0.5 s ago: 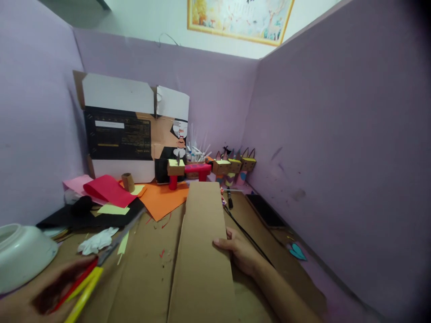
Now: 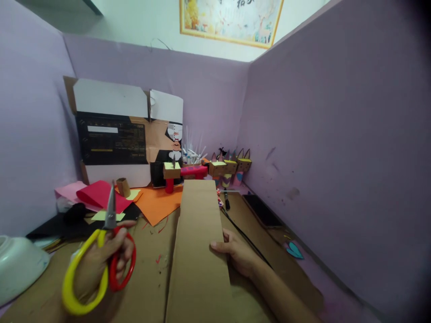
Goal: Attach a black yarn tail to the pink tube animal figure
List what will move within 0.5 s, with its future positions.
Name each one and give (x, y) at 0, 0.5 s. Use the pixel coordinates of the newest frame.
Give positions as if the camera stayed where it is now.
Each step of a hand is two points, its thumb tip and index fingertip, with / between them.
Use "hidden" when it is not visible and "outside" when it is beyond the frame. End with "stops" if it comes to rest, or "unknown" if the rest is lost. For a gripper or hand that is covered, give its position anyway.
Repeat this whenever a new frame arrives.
long brown cardboard strip: (199, 244) (198, 254)

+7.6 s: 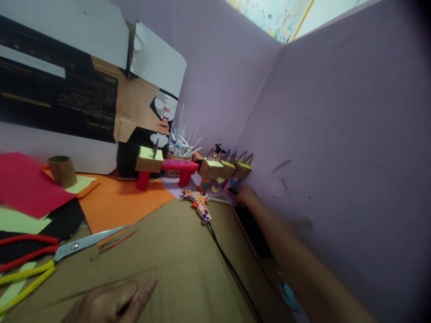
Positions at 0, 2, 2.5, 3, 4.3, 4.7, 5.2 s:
black pen: hidden hidden (281, 232) (283, 247) (208, 139) (174, 139) (178, 133)

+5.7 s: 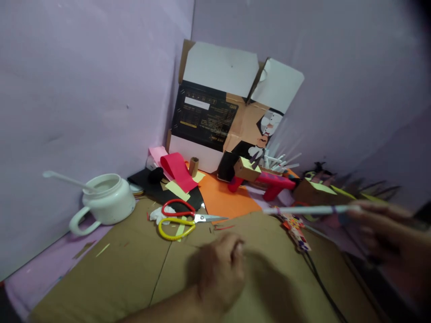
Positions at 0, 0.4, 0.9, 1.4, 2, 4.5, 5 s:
black pen: (299, 202) outside outside outside outside outside outside
white marker with purple band: (315, 211) (284, 303) (275, 299) (265, 313) outside hidden outside
left hand: (238, 250)/(245, 249) (268, 305)/(273, 303) (263, 297)/(274, 302) (242, 309)/(261, 314) outside unknown
right hand: (339, 208)/(331, 211) (306, 311)/(300, 302) outside/(333, 318) outside (400, 322)/outside outside outside

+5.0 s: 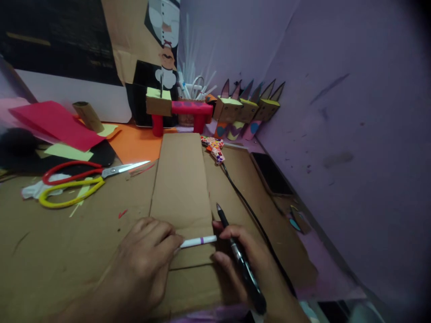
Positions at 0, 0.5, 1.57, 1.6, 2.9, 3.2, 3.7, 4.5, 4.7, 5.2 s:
black pen: (239, 257) (227, 247) (240, 255) (239, 255) (273, 233) (283, 233) (240, 251) (232, 277) (232, 281) (262, 266)
white marker with purple band: (192, 242) (187, 245) (190, 248) (190, 249) (190, 249) (189, 249) (185, 251) stops
left hand: (170, 246)/(184, 247) (169, 246)/(180, 250) (166, 251)/(183, 254) (167, 250)/(183, 255) (164, 251)/(174, 264) (165, 250)/(175, 263) (166, 252)/(174, 264) (165, 255)/(173, 266) (165, 255)/(171, 267) (161, 254)/(172, 257)
right hand: (219, 249)/(218, 240) (210, 244)/(209, 241) (215, 247)/(220, 245) (214, 247)/(219, 247) (249, 226)/(241, 217) (265, 227)/(250, 225) (211, 251)/(205, 256) (199, 270)/(192, 264) (198, 272)/(190, 266) (237, 251)/(226, 248)

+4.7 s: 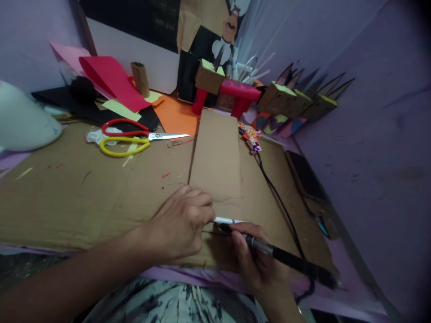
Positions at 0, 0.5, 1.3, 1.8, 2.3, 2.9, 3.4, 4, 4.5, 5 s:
black pen: (273, 251) (314, 245) (266, 243) (264, 242) (282, 237) (293, 240) (285, 240) (282, 241) (296, 242) (309, 245)
white marker with purple band: (221, 220) (223, 219) (190, 217) (190, 217) (190, 217) (222, 220) stops
left hand: (203, 217)/(206, 228) (201, 214)/(210, 220) (167, 212)/(182, 217) (157, 219)/(177, 220) (162, 213)/(180, 220) (195, 215)/(212, 222) (190, 222)/(210, 224) (196, 218)/(210, 227) (198, 221)/(215, 226) (197, 216)/(212, 226)
right hand: (234, 237)/(230, 230) (285, 228)/(271, 223) (234, 222)/(233, 215) (232, 224)/(231, 216) (245, 216)/(248, 208) (257, 222)/(262, 210) (250, 225)/(256, 212) (249, 225)/(252, 213) (258, 221)/(264, 209) (272, 231)/(270, 226)

